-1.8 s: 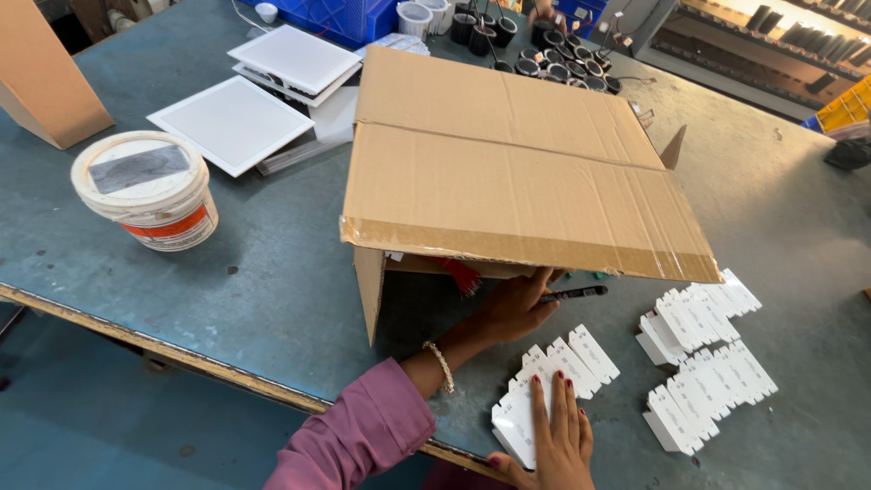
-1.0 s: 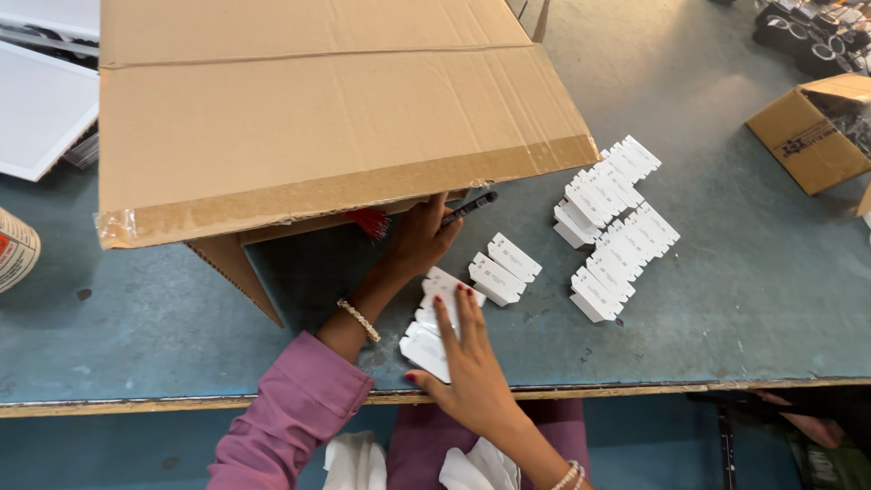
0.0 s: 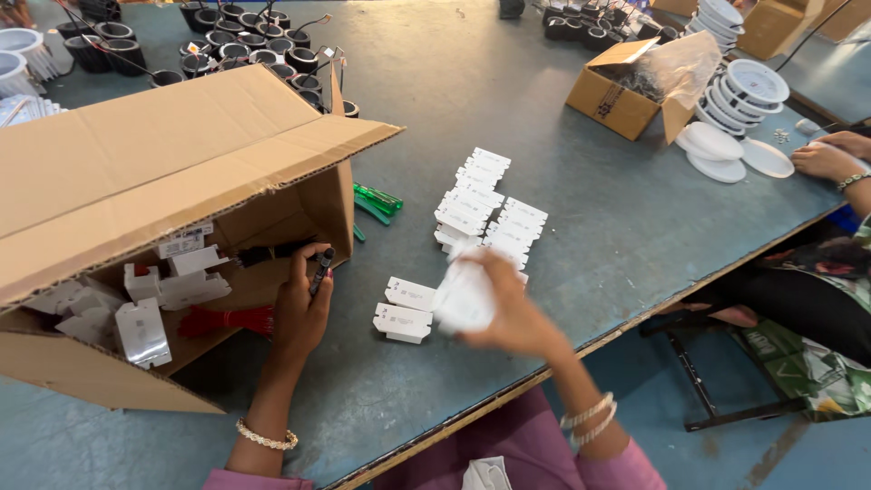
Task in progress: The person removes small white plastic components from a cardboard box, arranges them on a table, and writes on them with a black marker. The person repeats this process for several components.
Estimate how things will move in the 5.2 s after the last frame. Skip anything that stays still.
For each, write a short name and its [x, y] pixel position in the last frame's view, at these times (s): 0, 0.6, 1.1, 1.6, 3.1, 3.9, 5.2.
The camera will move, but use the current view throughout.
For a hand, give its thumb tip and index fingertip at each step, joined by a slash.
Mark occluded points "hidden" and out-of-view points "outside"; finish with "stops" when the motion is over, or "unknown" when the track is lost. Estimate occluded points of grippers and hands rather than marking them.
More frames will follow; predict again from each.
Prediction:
black marker: [320, 272] [306, 269] [313, 262] [353, 266] hidden hidden hidden
bunch of white plastic components: [465, 295] [501, 244] stops
pair of white plastic components: [406, 309] [406, 309] [404, 301] [463, 202] [456, 217] stops
white plastic component: hidden hidden hidden hidden hidden [354, 319] [346, 362]
left hand: [327, 273]/[325, 248] [317, 266]/[306, 256] [320, 264]/[303, 248] [352, 291]/[360, 295] [200, 269]/[179, 263] [195, 275]/[181, 266] [182, 275]/[180, 263]
right hand: [465, 339]/[467, 264] [382, 383]/[370, 301] [399, 325]/[398, 268] [449, 214]/[458, 185] [300, 323]/[263, 309] [350, 309]/[330, 304] [345, 299]/[341, 299]

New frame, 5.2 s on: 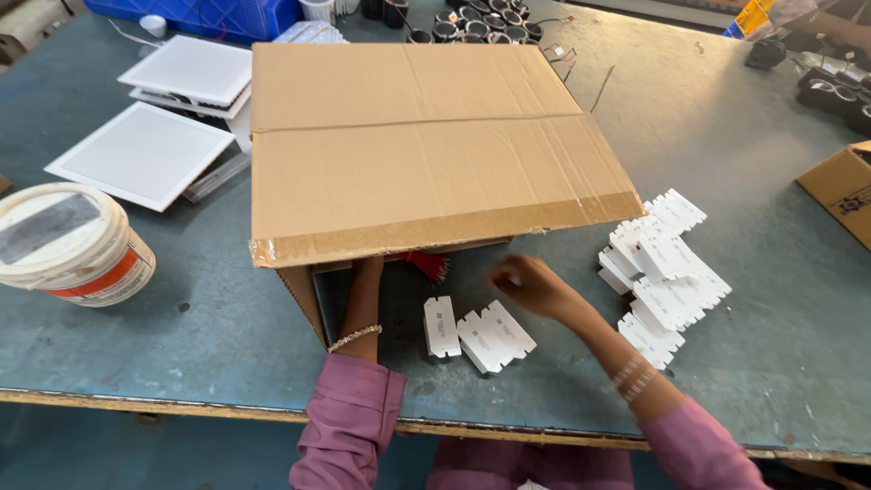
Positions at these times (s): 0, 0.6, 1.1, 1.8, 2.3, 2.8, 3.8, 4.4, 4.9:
white plastic component: hidden hidden hidden hidden hidden [563, 295] [545, 302] stops
white plastic component: hidden hidden hidden hidden hidden hidden hidden [582, 249] [570, 281]
left hand: [363, 206]/[362, 196] [368, 203]/[366, 194] [367, 205]/[366, 196] [383, 207]/[381, 200] [384, 209]/[382, 203] [412, 205]/[410, 198] [415, 237]/[413, 231] [414, 226]/[414, 221] [410, 226]/[410, 223]
right hand: [496, 283]/[490, 281] [438, 224]/[439, 200] [573, 326]/[538, 332] [421, 226]/[411, 210] [437, 220]/[439, 199] [537, 288]/[532, 264] unknown

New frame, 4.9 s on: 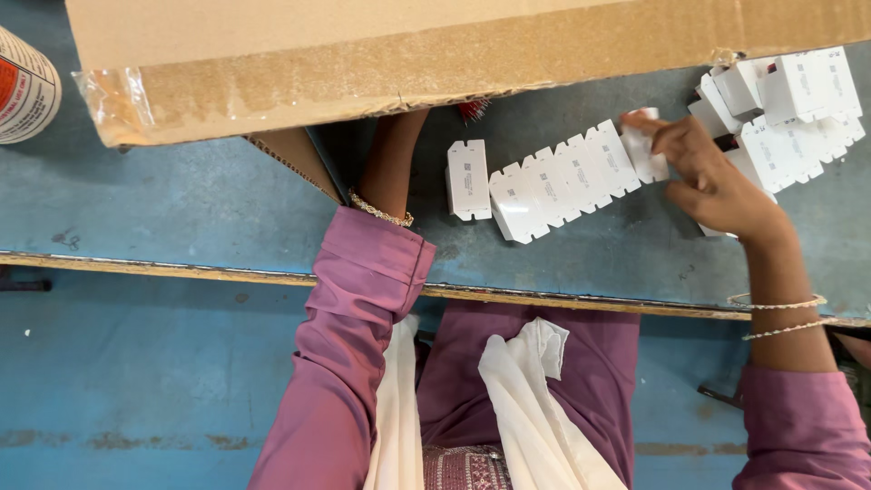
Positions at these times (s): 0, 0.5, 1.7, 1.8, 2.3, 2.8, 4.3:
left hand: [421, 40]/[421, 35] [411, 56]/[411, 53] [421, 41]/[425, 42] [424, 40]/[427, 40] [409, 64]/[413, 67] [414, 56]/[419, 61] [591, 242]/[614, 215]
right hand: [674, 191]/[637, 131] [391, 74]/[384, 47] [698, 152]/[696, 149] [694, 149]/[693, 145] [345, 131]/[345, 111] [382, 122]/[386, 105] [689, 277]/[680, 267]

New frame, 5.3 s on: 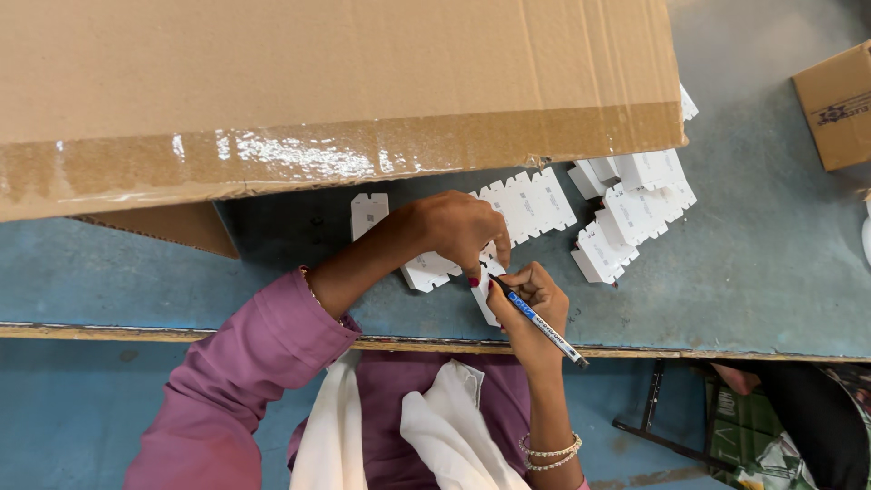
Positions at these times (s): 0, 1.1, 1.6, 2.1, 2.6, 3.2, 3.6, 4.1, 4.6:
black marker: [539, 321] [533, 320] [534, 320] [534, 320] [534, 323] [539, 341] [579, 306] [369, 282] [391, 328]
white plastic component: [369, 215] [369, 215] [369, 215] [369, 215] [369, 215] [369, 215] [369, 215] [355, 231] [375, 266]
white plastic component: [446, 264] [446, 264] [446, 264] [446, 264] [446, 264] [446, 264] [446, 264] [446, 264] [430, 246]
white plastic component: [489, 287] [488, 285] [488, 286] [488, 286] [488, 286] [518, 284] [588, 258] [591, 250] [591, 250]
left hand: [469, 279]/[501, 262] [468, 279]/[499, 262] [467, 280]/[497, 260] [467, 280]/[497, 260] [467, 281]/[497, 259] [461, 148]/[452, 126] [443, 114]/[429, 109] [392, 103]/[381, 111] [473, 187]/[452, 180]
right hand: [491, 284]/[502, 288] [491, 281]/[502, 286] [493, 278]/[503, 284] [493, 276]/[504, 281] [496, 281]/[506, 285] [516, 297]/[544, 270] [565, 259]/[595, 241] [344, 251]/[351, 207] [369, 292]/[367, 248]

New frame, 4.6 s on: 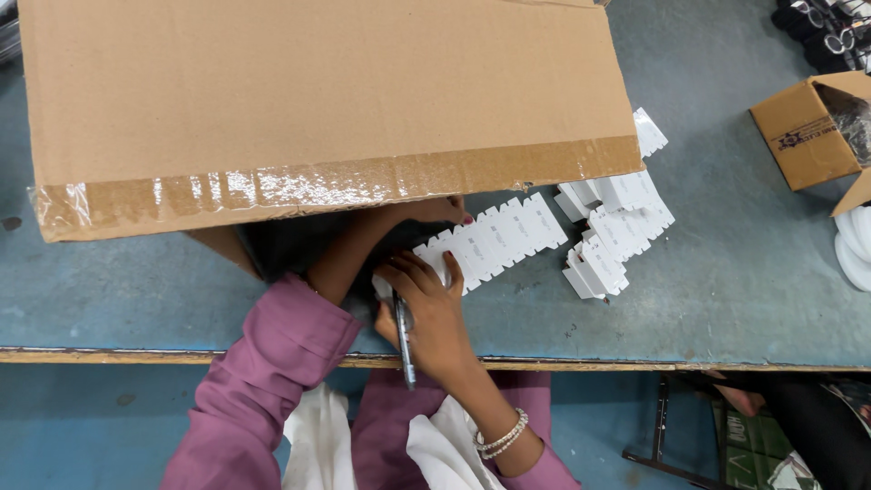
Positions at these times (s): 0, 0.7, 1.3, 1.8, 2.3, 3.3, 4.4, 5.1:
black marker: [404, 340] [524, 343] [500, 325] [496, 323] [496, 323] [494, 320] [514, 295] [512, 297]
white plastic component: [386, 286] [451, 315] [424, 263] stops
white plastic component: hidden [463, 294] [433, 251] stops
white plastic component: [438, 261] [472, 274] [435, 235] stops
white plastic component: [465, 256] [486, 258] [444, 220] stops
white plastic component: [505, 237] [510, 228] [494, 216] stops
white plastic component: [524, 229] [536, 212] [509, 203] stops
white plastic component: [544, 222] [562, 204] [526, 192] stops
left hand: [472, 214]/[452, 209] [477, 229]/[462, 227] [458, 233]/[444, 231] [456, 233]/[443, 231] [456, 233]/[444, 230] [455, 233]/[444, 228] stops
right hand: [383, 309]/[381, 268] [484, 303]/[469, 282] [449, 305]/[459, 301] [448, 297]/[459, 295] [450, 295]/[461, 295] [452, 286]/[462, 289] [467, 272]/[475, 269] [465, 271]/[475, 269]

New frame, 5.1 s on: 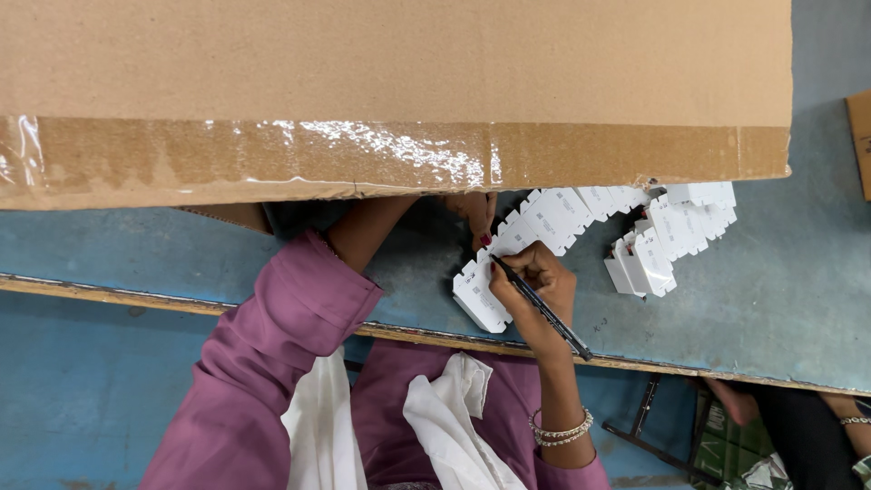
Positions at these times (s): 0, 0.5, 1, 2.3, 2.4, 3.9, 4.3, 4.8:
black marker: [542, 308] [545, 305] [543, 304] [559, 281] [559, 282] [561, 277] [560, 277] [601, 253]
left hand: [484, 210]/[474, 198] [483, 209]/[475, 196] [483, 207]/[474, 193] [483, 198]/[477, 181] [483, 198]/[477, 181] [484, 192]/[480, 171] [486, 191]/[482, 170] [499, 177]/[496, 153]
right hand: [494, 268]/[505, 268] [497, 265]/[508, 266] [499, 262]/[510, 264] [512, 246]/[522, 246] [511, 246]/[523, 246] [518, 234]/[531, 241] [518, 235]/[531, 242] [549, 221]/[556, 219]

